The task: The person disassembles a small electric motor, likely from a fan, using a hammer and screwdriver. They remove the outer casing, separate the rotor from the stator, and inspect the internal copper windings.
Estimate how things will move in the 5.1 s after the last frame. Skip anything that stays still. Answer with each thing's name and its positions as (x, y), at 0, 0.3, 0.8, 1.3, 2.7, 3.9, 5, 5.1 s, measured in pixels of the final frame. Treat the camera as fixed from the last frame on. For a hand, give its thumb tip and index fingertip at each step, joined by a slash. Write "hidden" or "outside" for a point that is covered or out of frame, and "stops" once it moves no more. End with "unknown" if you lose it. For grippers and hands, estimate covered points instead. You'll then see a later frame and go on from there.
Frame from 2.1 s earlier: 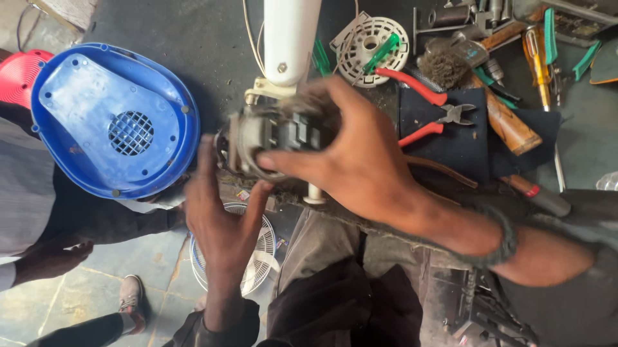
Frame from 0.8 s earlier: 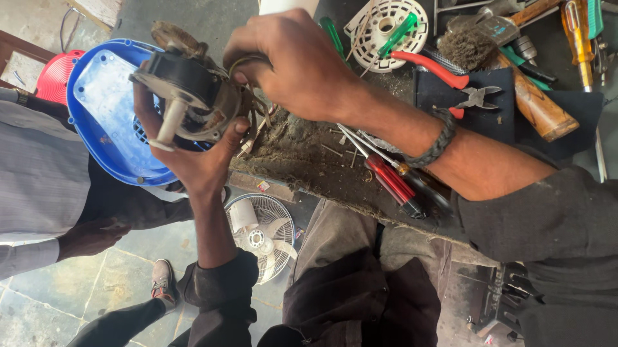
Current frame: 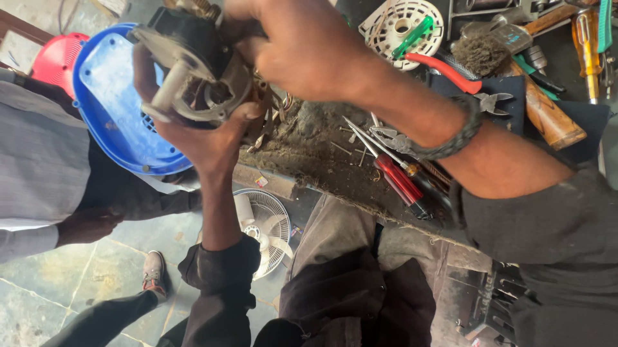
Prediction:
motor end cover with black gearbox: (193, 66) (197, 66) (203, 59) (255, 33) (412, 94) stops
fan motor with copper windings: (259, 118) (259, 118) (256, 114) (254, 110) (283, 127) (302, 132) (263, 121) (265, 114)
left hand: (254, 116)/(143, 57) (261, 116)/(149, 58) (266, 101)/(134, 64) (240, 77)/(234, 68) (317, 154)/(265, 89) (323, 171)/(287, 99) (279, 165)/(233, 90) (281, 163)/(244, 95)
right hand: (245, 50)/(218, 34) (238, 67)/(230, 17) (178, 123)/(168, 10) (277, 14)/(265, 9) (314, 124)/(305, 108) (330, 141)/(330, 131) (264, 118)/(269, 101) (309, 130)/(315, 97)

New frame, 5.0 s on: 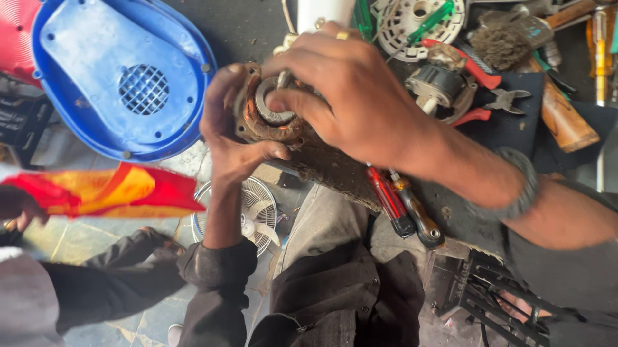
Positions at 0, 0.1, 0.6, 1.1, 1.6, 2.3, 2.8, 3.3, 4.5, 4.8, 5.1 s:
fan motor with copper windings: (270, 106) (271, 97) (284, 104) (287, 96) (287, 98) (288, 100) (297, 101) (309, 109) (333, 124) (323, 124) (311, 122)
brown-handled combination pliers: hidden hidden (433, 165) (363, 86) (346, 84) (383, 94) (397, 91) (394, 111) (492, 218) stops
left hand: (285, 155)/(237, 68) (287, 153)/(251, 75) (301, 154)/(277, 90) (304, 150)/(280, 79) (304, 149)/(279, 82) (309, 145)/(279, 86) (320, 148)/(294, 94) (336, 159)/(317, 111) (349, 163)/(327, 127) (346, 155)/(297, 112) (325, 154)/(294, 98)
right hand: (277, 105)/(284, 85) (325, 121)/(334, 85) (452, 200)/(458, 155) (408, 153)/(420, 81) (378, 132)/(379, 53) (383, 129)/(397, 48) (392, 146)/(403, 72) (403, 168)/(418, 96) (474, 201)/(498, 163) (348, 179)/(349, 89) (320, 161)/(310, 78)

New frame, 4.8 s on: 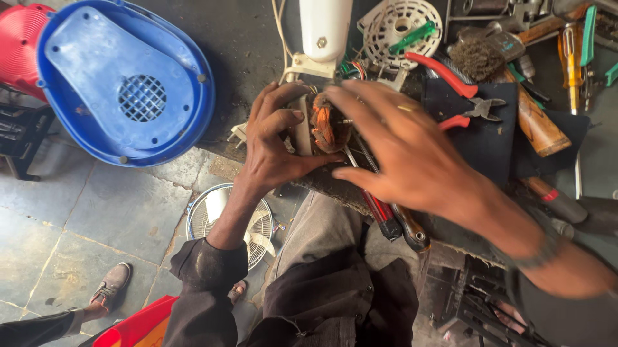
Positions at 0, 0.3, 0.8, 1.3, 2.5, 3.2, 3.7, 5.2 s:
fan motor with copper windings: (317, 123) (305, 122) (312, 125) (315, 125) (307, 124) (303, 126) (301, 127) (318, 128)
left hand: (339, 154)/(291, 110) (318, 153)/(288, 98) (319, 163)/(296, 88) (320, 161)/(295, 91) (319, 165)/(290, 87) (319, 165)/(291, 90) (318, 163)/(291, 90) (336, 145)/(338, 113)
right hand: (340, 176)/(342, 89) (313, 160)/(304, 79) (326, 158)/(313, 85) (334, 157)/(321, 83) (309, 159)/(314, 85) (304, 158)/(314, 96) (303, 158)/(317, 102) (390, 212)/(403, 189)

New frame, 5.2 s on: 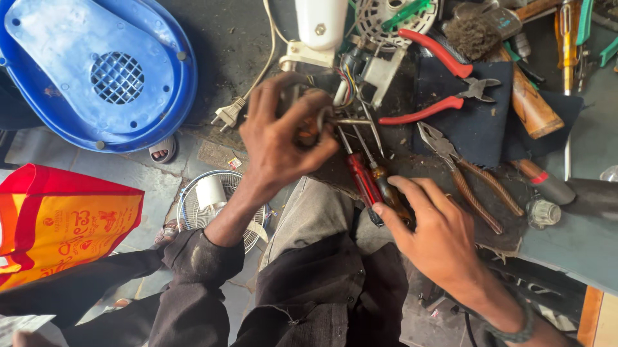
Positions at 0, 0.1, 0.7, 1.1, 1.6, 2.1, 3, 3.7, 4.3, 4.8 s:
brown-handled combination pliers: (462, 169) (462, 169) (471, 171) (445, 152) (395, 141) (444, 157) (384, 145) (455, 159) (411, 141) (349, 151)
left hand: (323, 134)/(324, 99) (319, 133)/(320, 100) (314, 128)/(309, 92) (311, 127)/(302, 96) (311, 125)/(297, 100) (309, 126)/(295, 101) (309, 125)/(292, 101) (306, 127)/(293, 101) stops
right hand: (380, 203)/(394, 178) (384, 206)/(398, 179) (465, 195)/(488, 170) (392, 198)/(440, 154) (345, 183)/(377, 159) (366, 179)/(400, 157) (342, 175)/(375, 142) (364, 173)/(396, 155) (352, 167)/(376, 161) (327, 172)/(352, 153)

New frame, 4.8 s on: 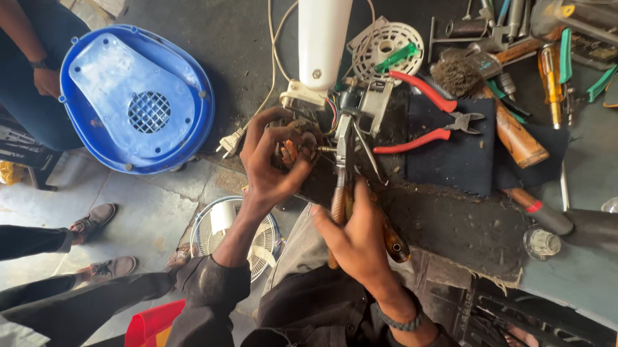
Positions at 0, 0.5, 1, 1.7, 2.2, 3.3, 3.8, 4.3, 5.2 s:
brown-handled combination pliers: (343, 178) (418, 191) (352, 181) (355, 182) (343, 183) (343, 176) (343, 179) (344, 178) (468, 193)
left hand: (305, 155)/(294, 136) (303, 157)/(294, 140) (305, 159)/(301, 146) (306, 161)/(305, 149) (308, 160)/(307, 146) (307, 161)/(309, 147) (309, 159)/(309, 145) (310, 159)/(311, 143) (245, 167)/(229, 149)
right hand: (324, 198)/(347, 181) (343, 198)/(371, 178) (331, 206)/(354, 197) (327, 207)/(352, 181) (320, 204)/(351, 168) (323, 207)/(368, 162) (319, 208)/(359, 170) (320, 208)/(358, 175) (423, 183)/(447, 155)

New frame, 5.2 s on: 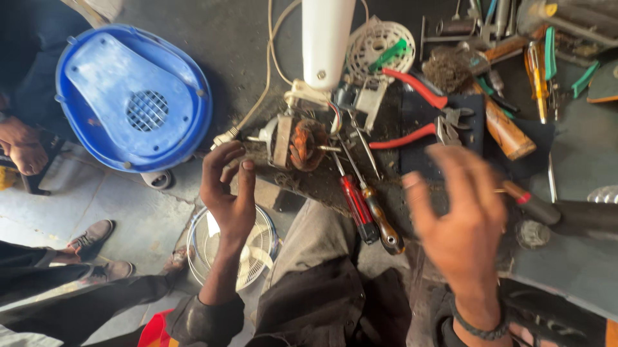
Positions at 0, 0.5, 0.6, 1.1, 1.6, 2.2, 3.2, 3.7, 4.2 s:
fan motor with copper windings: (292, 143) (277, 147) (278, 147) (288, 105) (301, 123) (302, 128) (301, 131) (301, 128) (303, 126)
red-handled screwdriver: (355, 200) (355, 200) (355, 200) (355, 200) (355, 200) (365, 188) (407, 166) (425, 173) (425, 173)
amber and black handled screwdriver: (380, 217) (380, 217) (380, 217) (380, 217) (380, 217) (385, 194) (427, 163) (458, 175) (458, 175)
white plastic fan neck: (326, 44) (326, 44) (326, 44) (339, 25) (359, 52) (386, 46) stops
left hand: (248, 162)/(234, 145) (230, 166)/(221, 151) (232, 167)/(222, 152) (246, 136)/(264, 104) (297, 119)/(291, 86) (303, 132)/(293, 98) (300, 120)/(288, 99) (299, 119)/(286, 95) (306, 116)/(293, 94)
right hand: (417, 174)/(439, 147) (275, 179)/(259, 121) (279, 179)/(266, 128) (263, 136)/(289, 75) (304, 157)/(327, 117) (367, 215)/(368, 188) (410, 198)/(417, 171) (465, 212)/(474, 201) (491, 172)/(505, 157)

